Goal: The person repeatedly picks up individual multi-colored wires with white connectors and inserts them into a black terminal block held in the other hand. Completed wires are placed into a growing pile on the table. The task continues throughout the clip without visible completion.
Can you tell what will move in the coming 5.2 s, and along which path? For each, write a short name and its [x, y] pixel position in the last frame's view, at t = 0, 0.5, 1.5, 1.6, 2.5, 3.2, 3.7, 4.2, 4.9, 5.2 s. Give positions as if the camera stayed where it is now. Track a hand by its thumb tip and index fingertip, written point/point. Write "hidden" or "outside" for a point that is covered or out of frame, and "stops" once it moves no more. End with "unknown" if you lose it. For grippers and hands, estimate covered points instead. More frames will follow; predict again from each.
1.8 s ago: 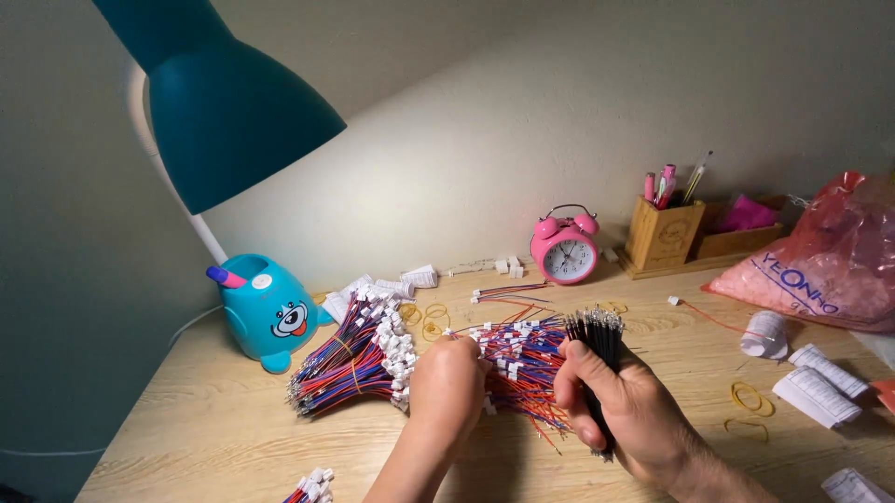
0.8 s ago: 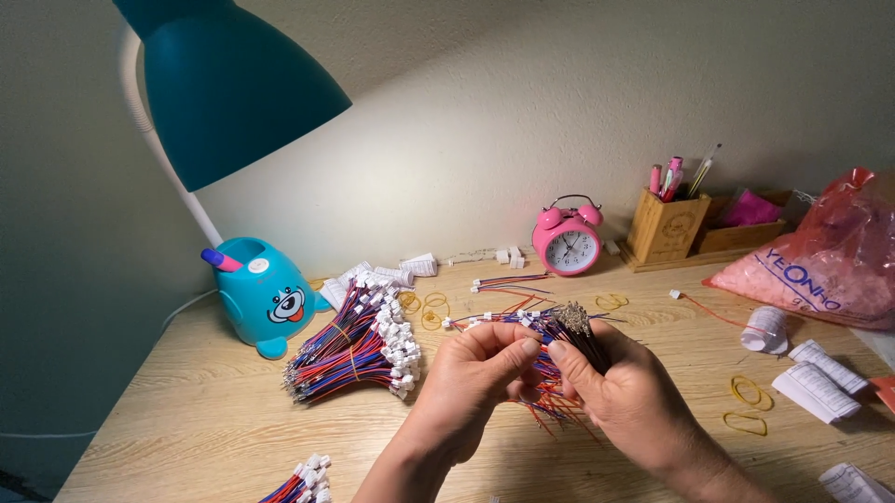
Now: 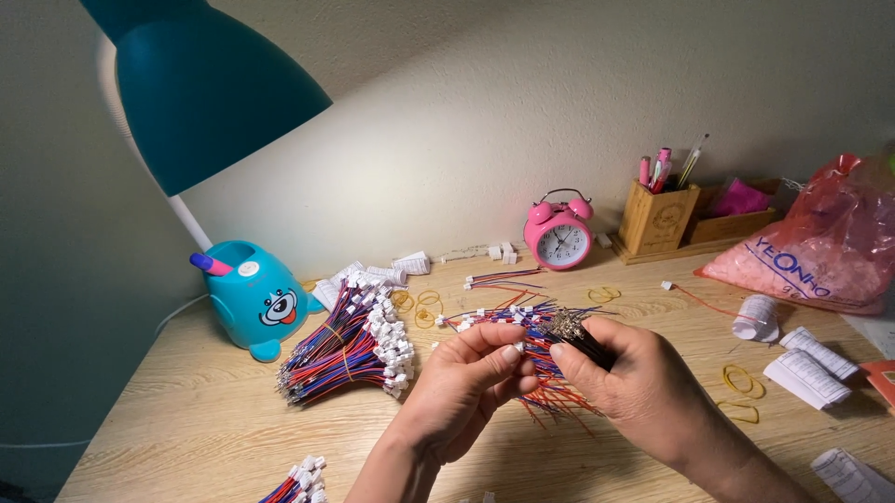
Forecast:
bundle of black wires: [587, 345] [587, 349] [582, 356] [582, 356] [652, 322] [652, 327] [649, 329] [593, 354] [593, 346] [592, 346]
red and blue wire with white connector: [541, 363] [543, 363] [548, 366] [549, 367] [439, 471] hidden hidden hidden hidden hidden
red and blue wire with white connector: hidden hidden hidden hidden hidden hidden [538, 366] [584, 421] [580, 420] [583, 413]
left hand: [518, 353]/[521, 337] [524, 354]/[527, 332] [537, 362]/[535, 326] [539, 363]/[537, 327] [407, 419]/[420, 409] [483, 405]/[498, 405] [517, 356]/[516, 341] [527, 371]/[530, 360] [530, 354]/[534, 360] [522, 356]/[533, 353]
right hand: [558, 351]/[576, 375] [559, 357]/[572, 374] [564, 371]/[585, 383] [561, 372]/[585, 385] [618, 293]/[593, 304] [617, 299]/[595, 303] [606, 304]/[597, 325] [553, 369]/[557, 380] [556, 350]/[565, 370] [558, 359]/[564, 369]

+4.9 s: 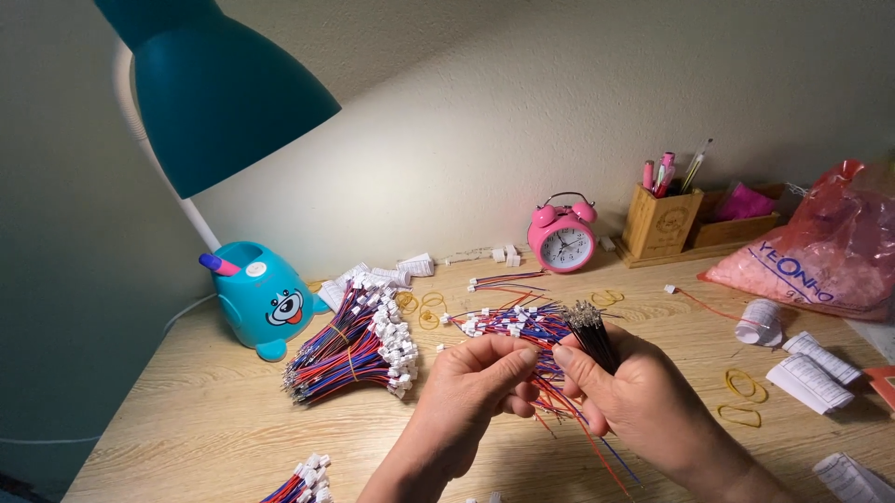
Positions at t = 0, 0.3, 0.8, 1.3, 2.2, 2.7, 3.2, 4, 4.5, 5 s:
bundle of black wires: [596, 347] [594, 346] [591, 356] [591, 357] [593, 361] [591, 362] [590, 363] [644, 370] [630, 423] [668, 399]
red and blue wire with white connector: [582, 419] [585, 412] [589, 425] [589, 424] [590, 426] [592, 430] [558, 387] [447, 495] [525, 477] outside
left hand: [533, 353]/[537, 359] [525, 355]/[536, 353] [522, 359]/[536, 348] [524, 358]/[535, 346] [529, 361]/[540, 350] [532, 363]/[542, 351] [544, 367]/[553, 360] [424, 432]/[437, 428] [457, 427]/[464, 426] outside
right hand: [559, 350]/[568, 370] [561, 359]/[567, 369] [563, 365]/[574, 387] [561, 364]/[562, 383] [569, 369]/[573, 387] [565, 370]/[569, 389] [567, 373]/[582, 398] [615, 341]/[585, 343] [593, 399]/[569, 399] [633, 378]/[607, 383]

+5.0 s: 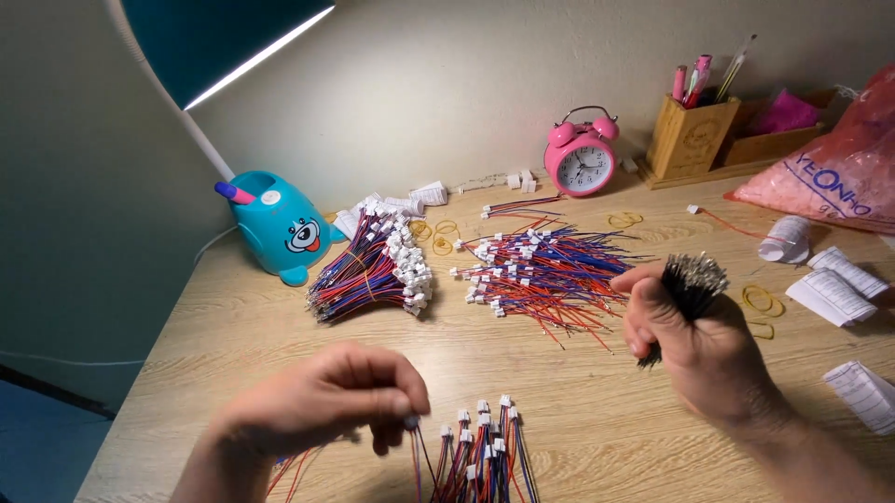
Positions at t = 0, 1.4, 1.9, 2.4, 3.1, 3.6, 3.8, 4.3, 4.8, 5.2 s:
bundle of black wires: [680, 303] [648, 278] [610, 275] [633, 265] [628, 277] [628, 278] [627, 280] [618, 284] [612, 288] [689, 260]
red and blue wire with white connector: hidden [561, 283] [581, 310] [583, 304] [584, 312] [584, 312] [585, 313] [581, 308] [581, 305] [537, 331]
left hand: [413, 407]/[419, 416] [529, 263]/[527, 260] [562, 272]/[561, 284] [551, 279]/[560, 272] [558, 286]/[561, 266] [557, 289]/[563, 268] [557, 290]/[565, 271] [561, 291]/[566, 273] [572, 300]/[575, 290] [470, 300]/[475, 293]
right hand: [645, 283]/[619, 291] [600, 276]/[619, 297] [569, 286]/[554, 267] [588, 275]/[587, 289] [598, 289]/[609, 307] [594, 293]/[620, 309] [593, 297]/[612, 307] [596, 297]/[618, 306] [590, 301]/[615, 311] [662, 227]/[630, 246]

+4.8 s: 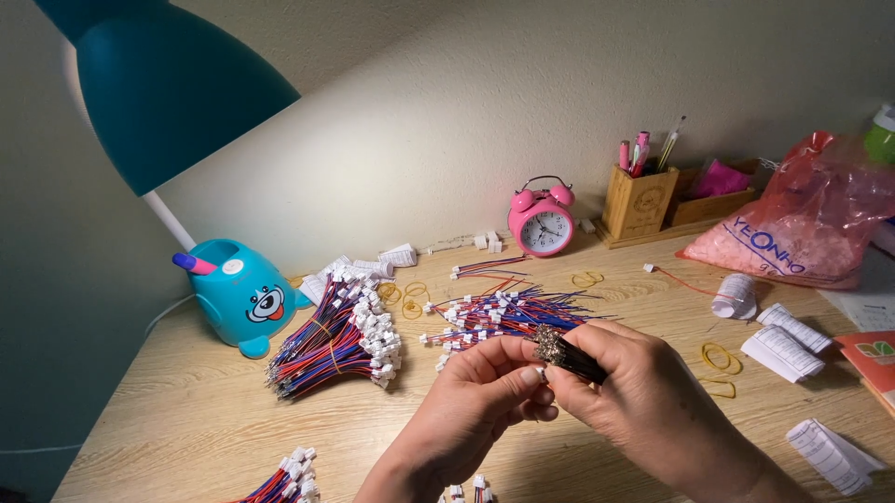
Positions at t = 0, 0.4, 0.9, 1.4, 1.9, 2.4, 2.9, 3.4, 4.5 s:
bundle of black wires: [575, 359] [644, 328] [628, 432] [672, 385] [663, 376] [545, 325] [559, 331] [570, 330] [566, 339]
red and blue wire with white connector: [547, 377] [505, 407] outside hidden hidden hidden hidden hidden hidden
red and blue wire with white connector: hidden hidden hidden [518, 315] [534, 324] [531, 400] [549, 404] [547, 395] [569, 403]
left hand: [538, 372]/[540, 362] [436, 376]/[441, 368] outside [494, 309]/[491, 302] [512, 314]/[506, 308] [502, 333]/[505, 329] [508, 338]/[511, 342] [491, 339]/[504, 317] [497, 336]/[511, 347]
right hand: [555, 373]/[579, 383] [616, 297]/[590, 314] [590, 429]/[574, 427] [643, 379]/[626, 380] [637, 370]/[615, 371] [506, 340]/[498, 345] [528, 338]/[537, 356] [543, 340]/[555, 366] [550, 356]/[560, 365]

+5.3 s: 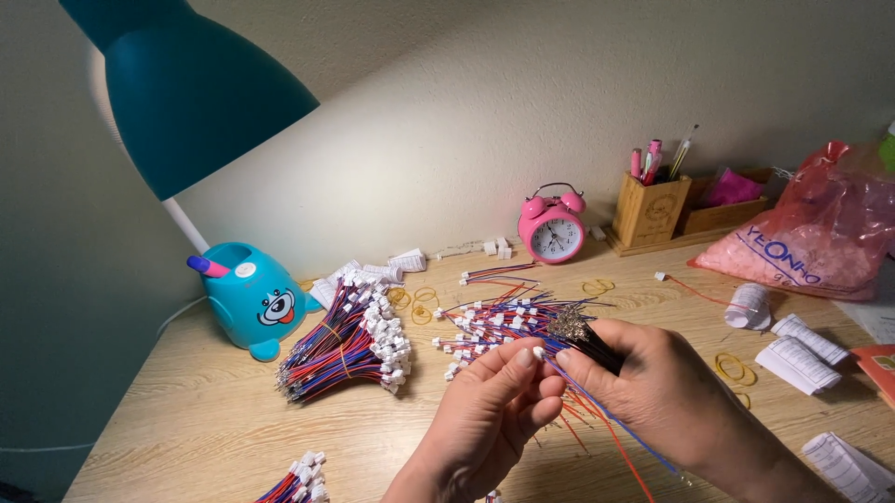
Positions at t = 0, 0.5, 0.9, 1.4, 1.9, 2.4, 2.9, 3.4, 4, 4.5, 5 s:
bundle of black wires: [590, 344] [594, 345] [594, 345] [596, 352] [594, 356] [593, 356] [585, 360] [582, 356] [631, 348] [640, 425] [663, 410]
red and blue wire with white connector: [598, 411] [602, 412] [602, 412] [602, 424] [562, 385] [562, 382] [568, 393] [592, 416] hidden hidden hidden
left hand: [531, 355]/[541, 348] [536, 361]/[545, 360] [537, 361]/[546, 361] [542, 373]/[544, 367] [546, 370]/[545, 364] [539, 366]/[541, 362] [539, 364]/[538, 361] [543, 365]/[542, 364] outside [440, 296]/[443, 288] [423, 323]/[437, 321]
right hand: [566, 357]/[567, 377] [567, 358]/[574, 386] [567, 360]/[574, 387] [568, 375]/[580, 393] [576, 380]/[590, 389] [575, 372]/[589, 388] [571, 377]/[586, 383] [562, 369]/[590, 388] [596, 327]/[576, 349] [616, 435]/[601, 403] [632, 402]/[615, 398]

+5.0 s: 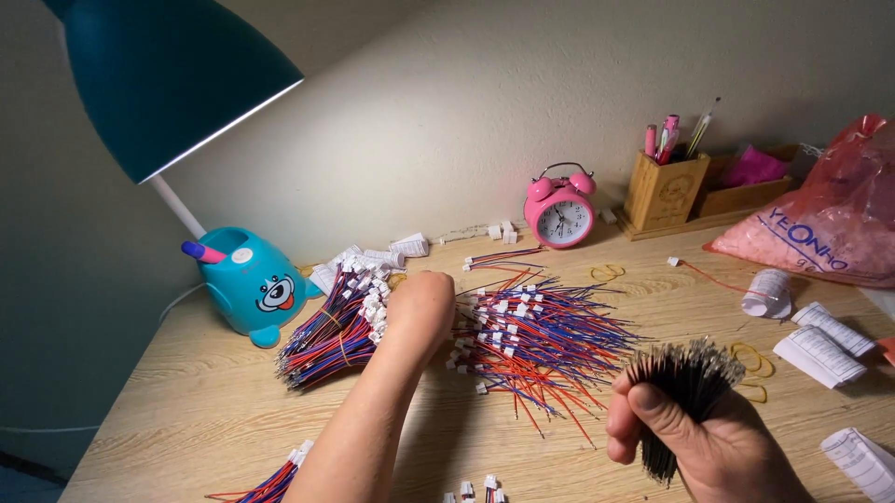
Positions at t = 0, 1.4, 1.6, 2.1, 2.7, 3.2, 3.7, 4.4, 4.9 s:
bundle of black wires: [674, 402] [584, 338] [586, 338] [595, 334] [605, 330] [590, 346] [592, 340] [589, 345] [587, 350]
red and blue wire with white connector: [473, 305] [567, 392] [569, 393] [569, 389] [560, 379] [570, 388] [584, 399] [579, 403] [576, 400]
left hand: [425, 309]/[440, 307] [534, 344]/[531, 352] [533, 344]/[533, 349] [525, 342]/[530, 343] [523, 356]/[533, 332] [524, 358]/[534, 343] [526, 363]/[530, 343] [529, 367]/[527, 338] [532, 367]/[528, 342]
right hand: [641, 394]/[624, 390] [554, 356]/[543, 364] [558, 356]/[550, 360] [560, 336]/[580, 384] [570, 349]/[595, 374] [561, 360]/[568, 383] [566, 353]/[560, 364] [565, 362]/[567, 356] [566, 367]/[570, 371]

